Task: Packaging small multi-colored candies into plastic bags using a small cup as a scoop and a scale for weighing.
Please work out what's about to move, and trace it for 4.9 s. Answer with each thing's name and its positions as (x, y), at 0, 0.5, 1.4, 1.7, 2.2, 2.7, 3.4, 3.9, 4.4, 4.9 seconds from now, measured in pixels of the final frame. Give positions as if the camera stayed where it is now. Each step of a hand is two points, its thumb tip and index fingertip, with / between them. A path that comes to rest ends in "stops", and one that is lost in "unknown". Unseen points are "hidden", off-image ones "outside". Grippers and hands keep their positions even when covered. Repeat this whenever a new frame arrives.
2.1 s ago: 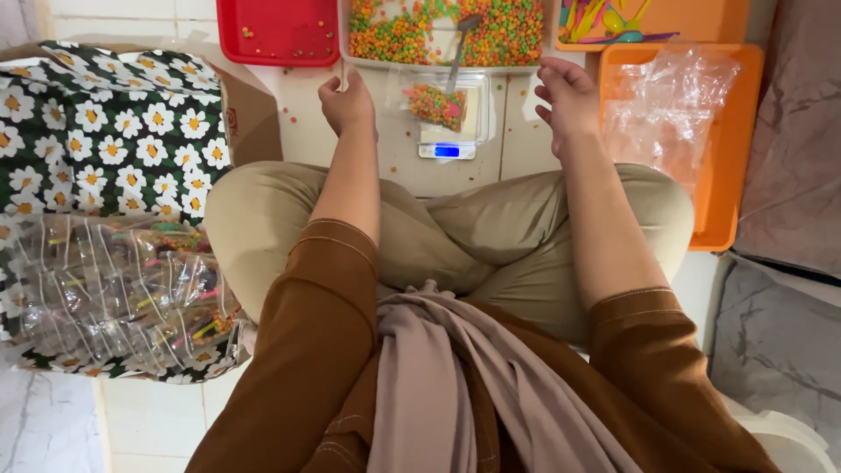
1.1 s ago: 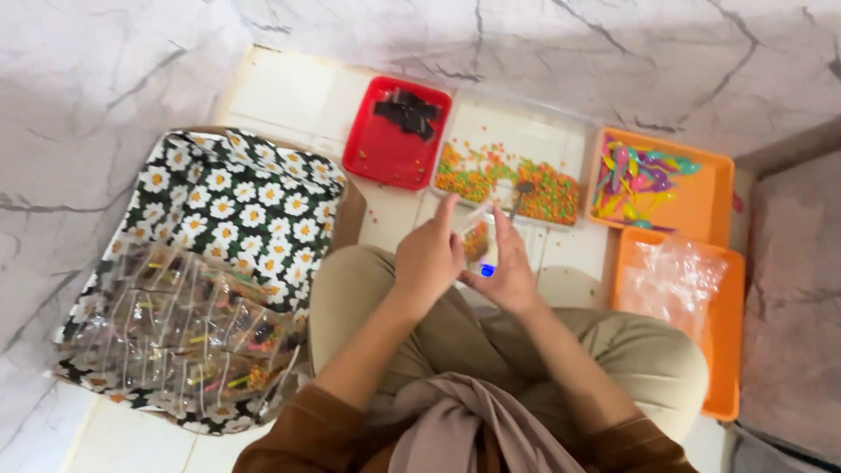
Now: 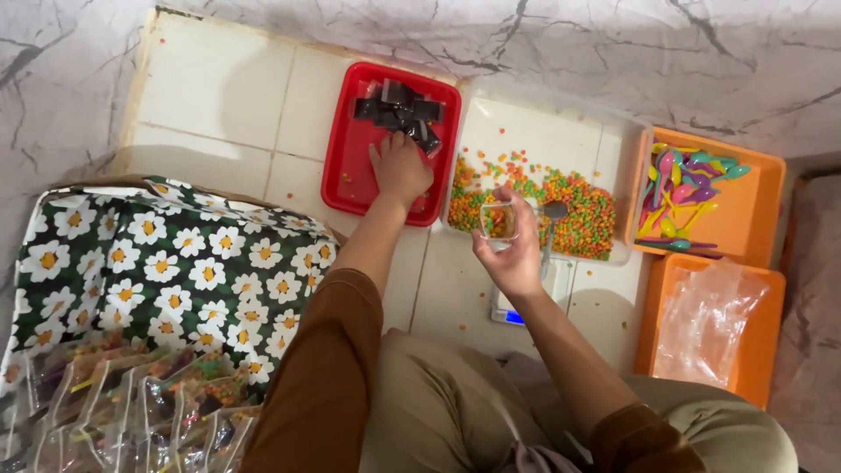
small clear zip bag: (497, 222) (506, 249) outside outside outside outside outside outside (196, 403) hidden
small dark sachet: hidden (483, 229) outside outside outside outside outside (156, 464) (202, 370) hidden
left hand: (424, 169)/(407, 140) (459, 271)/(468, 231) outside outside outside outside outside outside/(132, 469) (183, 380)/(175, 368) (274, 360)/(255, 342)
right hand: (473, 230)/(505, 188) (480, 255)/(513, 206) outside outside outside outside outside (678, 348)/(671, 317) (716, 319)/(724, 297) outside

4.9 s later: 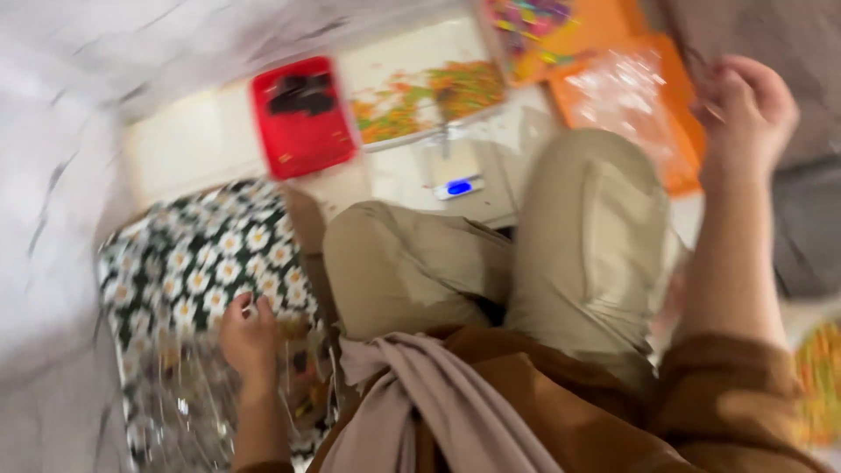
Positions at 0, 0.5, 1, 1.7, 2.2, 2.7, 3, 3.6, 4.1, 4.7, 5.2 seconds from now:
small clear zip bag: hidden hidden hidden (711, 83) (562, 81) (525, 124) (493, 155) (528, 181) (518, 172) (482, 98) (483, 57)
left hand: (264, 302)/(248, 296) (413, 173)/(407, 160) (398, 166)/(393, 161) (394, 171)/(393, 163) (541, 163)/(546, 128) (531, 133)/(518, 140) (548, 167)/(536, 171) (520, 219)/(528, 130) (499, 227)/(508, 116) (500, 94)/(485, 74) (497, 77)/(480, 32)
right hand: (729, 81)/(725, 68) (661, 163)/(660, 158) (647, 146)/(675, 135) (713, 121)/(712, 117) (619, 100)/(626, 68) (585, 145)/(574, 125) (546, 177)/(542, 161) (541, 202)/(538, 161) (544, 186)/(543, 140) (563, 88)/(563, 82) (539, 83)/(549, 85)

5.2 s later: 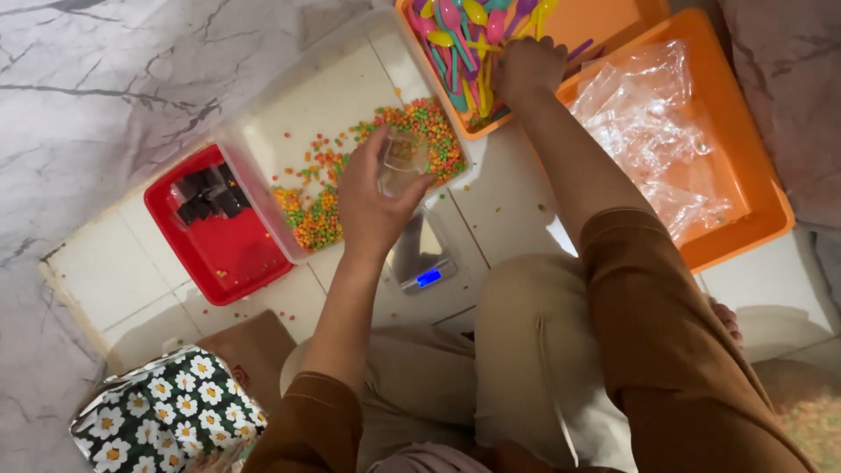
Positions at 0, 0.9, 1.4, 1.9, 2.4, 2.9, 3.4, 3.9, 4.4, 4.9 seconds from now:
small clear zip bag: (402, 163) (380, 213) (279, 297) (289, 273) (312, 271) (302, 273) (309, 286) (311, 276) (306, 279) (279, 306)
pink plastic spoon: hidden (456, 157) (280, 303) (298, 276) (338, 288) (328, 287) (332, 296) (336, 291) (332, 297) hidden
metal spoon: (383, 191) (383, 191) (383, 191) (454, 174) (520, 157) (512, 133) (512, 143) (504, 133) (463, 76) (395, 175)
clear plastic tub of candies: (344, 131) (344, 131) (344, 131) (351, 210) (370, 165) (337, 127) (338, 130) (343, 136) (344, 153) (343, 167)
left hand: (431, 183)/(386, 127) (428, 231)/(350, 184) (312, 282)/(246, 282) (304, 270)/(273, 262) (309, 256)/(288, 251) (305, 255)/(281, 248) (311, 267)/(285, 259) (314, 258)/(291, 251) (320, 260)/(283, 258) (302, 297)/(268, 296)
right hand: (503, 66)/(520, 64) (491, 163)/(484, 157) (410, 193)/(389, 193) unknown

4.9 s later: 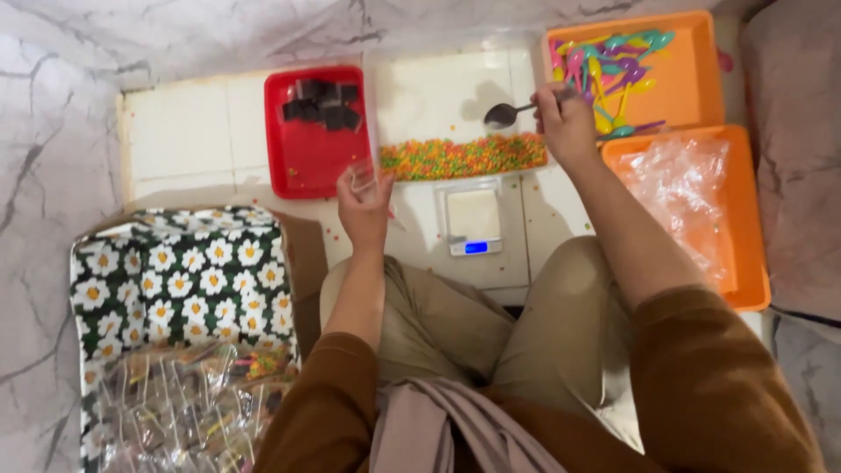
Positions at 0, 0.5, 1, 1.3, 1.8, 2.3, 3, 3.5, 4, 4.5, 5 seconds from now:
small clear zip bag: (365, 183) (343, 172) (374, 170) (371, 165) (392, 163) (410, 160) (388, 177) (399, 171) (403, 165) (368, 158) (366, 153)
metal spoon: (523, 109) (438, 131) (425, 146) (448, 149) (459, 126) (432, 134) (469, 149) (460, 138) (424, 138) (455, 111) (455, 138)
left hand: (391, 182)/(358, 172) (378, 177)/(331, 160) (409, 174)/(359, 147) (407, 168)/(355, 145) (421, 170)/(376, 140) (436, 170)/(393, 138) (414, 180)/(370, 161) (426, 183)/(380, 152) (431, 175)/(387, 145) (389, 153)/(350, 145) (394, 151)/(348, 141)
right hand: (544, 95)/(533, 103) (461, 117)/(453, 123) (445, 137)/(443, 136) (458, 135)/(455, 139) (488, 106)/(481, 116) (449, 119)/(447, 119) (476, 141)/(476, 142) (487, 124)/(486, 127) (447, 132)/(441, 126) (481, 116)/(476, 112) (466, 139)/(461, 142)

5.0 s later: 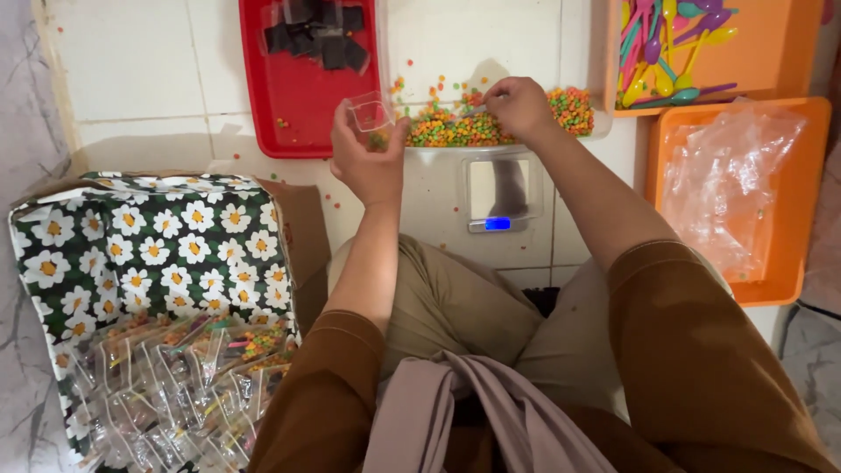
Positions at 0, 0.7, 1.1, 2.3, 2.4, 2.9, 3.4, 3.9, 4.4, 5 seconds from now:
small clear zip bag: (372, 122) (421, 129) (415, 129) (421, 133) (425, 131) (413, 141) (413, 194) (482, 262) (501, 232) (472, 174)
pink plastic spoon: hidden (418, 123) (417, 120) (423, 126) (425, 124) (418, 136) (410, 178) (499, 258) (481, 211) (465, 172)
metal spoon: (480, 101) (475, 81) (466, 84) (503, 80) (495, 75) (536, 68) (507, 114) (532, 74) stops
left hand: (408, 121)/(349, 104) (457, 144)/(400, 104) (453, 136)/(396, 102) (461, 140)/(404, 105) (464, 142)/(407, 105) (450, 157)/(392, 125) (381, 216)/(400, 141) (529, 389)/(546, 239) (525, 322)/(519, 293) (448, 172)/(438, 169)
right hand: (493, 104)/(486, 106) (521, 63)/(521, 62) (515, 83)/(505, 71) (557, 61)/(557, 65) (549, 53)/(549, 55) (575, 81)/(571, 74) (525, 175)/(529, 147) (562, 312)/(560, 290) (550, 293)/(554, 290) (688, 256)/(688, 243)

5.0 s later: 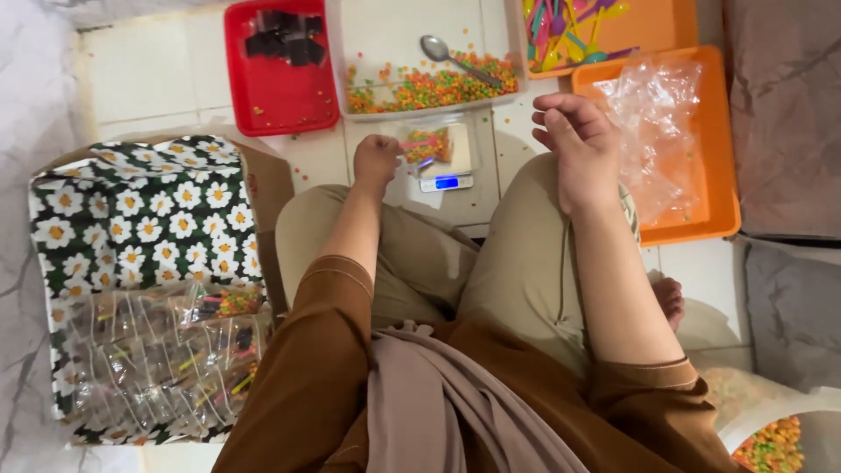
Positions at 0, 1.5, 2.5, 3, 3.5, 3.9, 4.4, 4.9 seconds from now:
small clear zip bag: (424, 146) (431, 139) (360, 75) (379, 64) (371, 55) (383, 105) (410, 132) (436, 209)
small dark sachet: hidden hidden hidden (304, 39) (349, 39) (372, 100) (414, 136) (435, 194)
pink plastic spoon: (418, 145) (437, 135) hidden hidden hidden hidden hidden (450, 201)
left hand: (403, 144)/(396, 144) (401, 146)/(381, 143) (327, 83)/(306, 74) (324, 72)/(315, 52) (347, 92)/(347, 48) (377, 136)/(371, 118) (406, 181)/(385, 132) (434, 186)/(433, 162)
right hand: (551, 116)/(545, 102) (574, 90)/(566, 81) (335, 94)/(347, 45) (355, 72)/(369, 37) (355, 75)/(367, 23) (372, 123)/(372, 63) (378, 157)/(400, 86) (467, 171)/(470, 141)

